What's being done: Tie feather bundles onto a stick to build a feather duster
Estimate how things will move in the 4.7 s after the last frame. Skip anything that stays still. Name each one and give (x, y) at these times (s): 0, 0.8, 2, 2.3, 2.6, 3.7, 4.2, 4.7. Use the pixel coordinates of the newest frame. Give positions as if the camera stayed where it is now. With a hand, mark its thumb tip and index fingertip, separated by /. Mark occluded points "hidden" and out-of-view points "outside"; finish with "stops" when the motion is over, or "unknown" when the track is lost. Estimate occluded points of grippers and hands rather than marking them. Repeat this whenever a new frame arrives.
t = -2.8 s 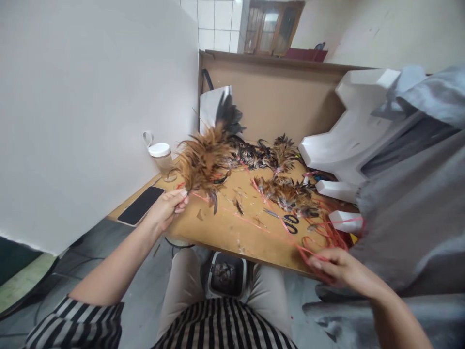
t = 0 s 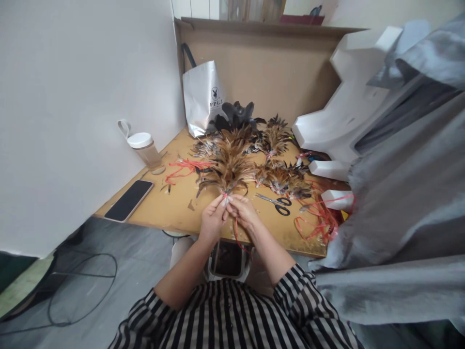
brown and black feather duster on a stick: (231, 158) (225, 156) (221, 156) (219, 156) (226, 153) (235, 152) stops
red binding string: (236, 231) (238, 229) (255, 200) hidden hidden hidden hidden hidden
small brown feather bundle: hidden (259, 174) (255, 170) (244, 173) (234, 177) (236, 180) hidden hidden
left hand: (226, 201)/(228, 195) (225, 199)/(228, 200) (222, 191)/(221, 192) (223, 190)/(222, 192) (226, 189)/(228, 190) (228, 192)/(231, 193) stops
right hand: (228, 197)/(226, 202) (226, 198)/(225, 199) (254, 179)/(255, 181) (240, 183)/(244, 186) (229, 191)/(233, 189) stops

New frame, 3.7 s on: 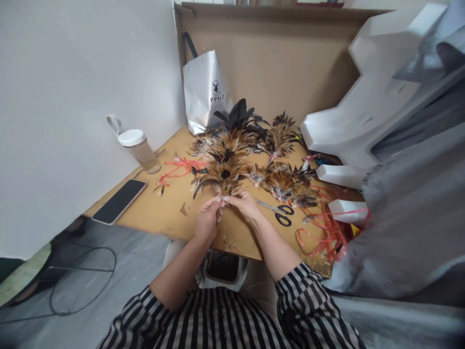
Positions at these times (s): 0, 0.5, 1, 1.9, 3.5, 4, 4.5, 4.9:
brown and black feather duster on a stick: (230, 155) (233, 155) (232, 155) (221, 149) (219, 213) (183, 153) (216, 151) (235, 152)
red binding string: hidden hidden hidden hidden (266, 239) (266, 247) (267, 257) (218, 213)
left hand: (221, 199)/(225, 200) (226, 203)/(225, 197) (222, 202)/(221, 196) (214, 195)/(214, 192) (156, 240)/(162, 232) (154, 207)/(153, 209) (192, 206)/(190, 205) (209, 213)/(207, 209)
right hand: (224, 198)/(225, 199) (224, 197)/(228, 199) (223, 195)/(227, 199) (220, 200)/(218, 203) (267, 190)/(271, 192) unknown

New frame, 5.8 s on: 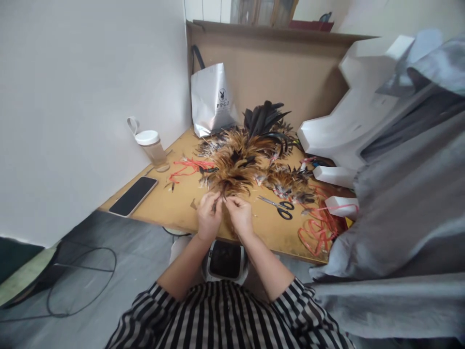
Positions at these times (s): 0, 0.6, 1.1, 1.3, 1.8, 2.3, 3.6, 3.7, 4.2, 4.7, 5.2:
brown and black feather duster on a stick: (242, 157) (253, 152) (246, 152) (245, 152) (234, 153) (218, 159) (223, 158) (222, 158) (222, 157) (225, 158) (229, 156)
red binding string: hidden hidden (251, 241) (254, 241) (227, 198) (251, 234) hidden hidden hidden (246, 231) (248, 232)
small brown feather bundle: hidden hidden hidden hidden (277, 181) (276, 181) (223, 184) (222, 185) (220, 184) (221, 184) hidden
left hand: (222, 201)/(223, 195) (227, 204)/(227, 199) (231, 201)/(233, 196) (232, 203)/(233, 197) (229, 201)/(231, 198) (220, 201)/(219, 197) (221, 202)/(222, 200) (221, 202)/(222, 200) (220, 200)/(223, 203) (221, 201)/(223, 206) (222, 200)/(223, 207)
right hand: (225, 198)/(222, 200) (228, 195)/(228, 202) (232, 197)/(230, 204) (230, 197)/(230, 207) (227, 198)/(227, 205) (278, 191)/(279, 192) (222, 195)/(225, 199) stops

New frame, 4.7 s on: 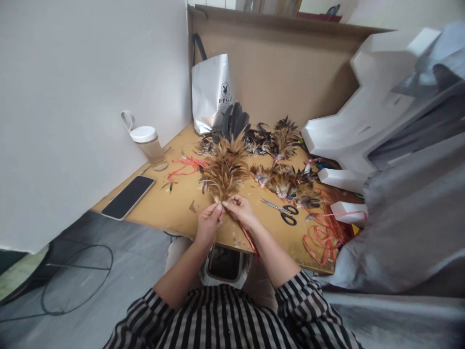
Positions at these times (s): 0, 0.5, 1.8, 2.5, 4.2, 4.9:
brown and black feather duster on a stick: (227, 160) (232, 158) (239, 163) (234, 160) (251, 168) (262, 175)
red binding string: (248, 239) (251, 240) hidden hidden (252, 256) (251, 255)
left hand: (222, 206)/(224, 211) (223, 205)/(224, 213) (217, 217)/(219, 210) (207, 212)/(212, 197) unknown
right hand: (223, 202)/(228, 204) (225, 202)/(228, 204) (221, 218)/(217, 220) (211, 206)/(209, 205) (239, 216)/(236, 226) (230, 214)/(230, 217)

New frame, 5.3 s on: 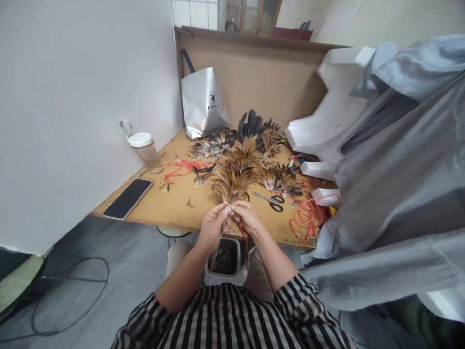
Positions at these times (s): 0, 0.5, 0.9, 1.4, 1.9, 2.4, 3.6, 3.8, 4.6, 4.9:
brown and black feather duster on a stick: (239, 163) (237, 162) (234, 157) (229, 160) (223, 159) (211, 159) (213, 161) (214, 161) (218, 159) (221, 159)
small brown feather bundle: hidden hidden hidden hidden (258, 175) (258, 176) (231, 178) (221, 186) (220, 188) hidden
left hand: (229, 209)/(232, 207) (227, 210)/(230, 217) (221, 210)/(222, 203) (224, 208)/(227, 204) (221, 206)/(222, 205) (216, 200)/(215, 200) (217, 200)/(218, 202) (216, 200)/(219, 200) (218, 201)/(219, 207) (220, 202)/(222, 203)
right hand: (230, 206)/(231, 210) (227, 208)/(227, 212) (219, 206)/(220, 208) (225, 207)/(225, 211) (223, 205)/(226, 210) (251, 188)/(250, 189) (233, 199)/(232, 202) (220, 203)/(220, 209) (218, 203)/(220, 212) (216, 201)/(216, 200)

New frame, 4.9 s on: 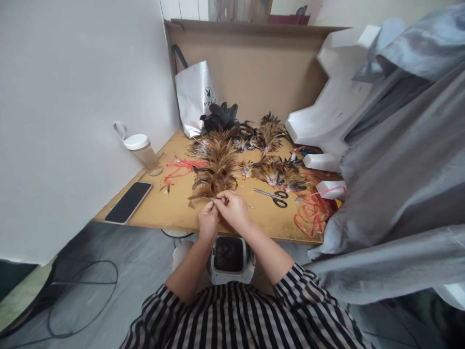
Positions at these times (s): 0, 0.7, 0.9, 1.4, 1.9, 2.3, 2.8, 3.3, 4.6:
brown and black feather duster on a stick: (219, 157) (216, 157) (217, 157) (216, 157) (218, 157) (223, 158) (228, 157) (229, 157) (240, 158)
left hand: (222, 201)/(224, 202) (212, 200)/(220, 201) (218, 202)/(221, 202) (220, 203)/(222, 203) (220, 203)/(221, 207) (221, 203)/(222, 210) (222, 205)/(224, 210) (225, 207)/(225, 204) (221, 206)/(224, 194)
right hand: (218, 201)/(217, 200) (225, 196)/(226, 199) (222, 197)/(224, 200) (221, 198)/(226, 203) (220, 199)/(223, 202) (222, 200)/(226, 204) (223, 201)/(231, 206) (225, 201)/(230, 205) (221, 201)/(221, 204)

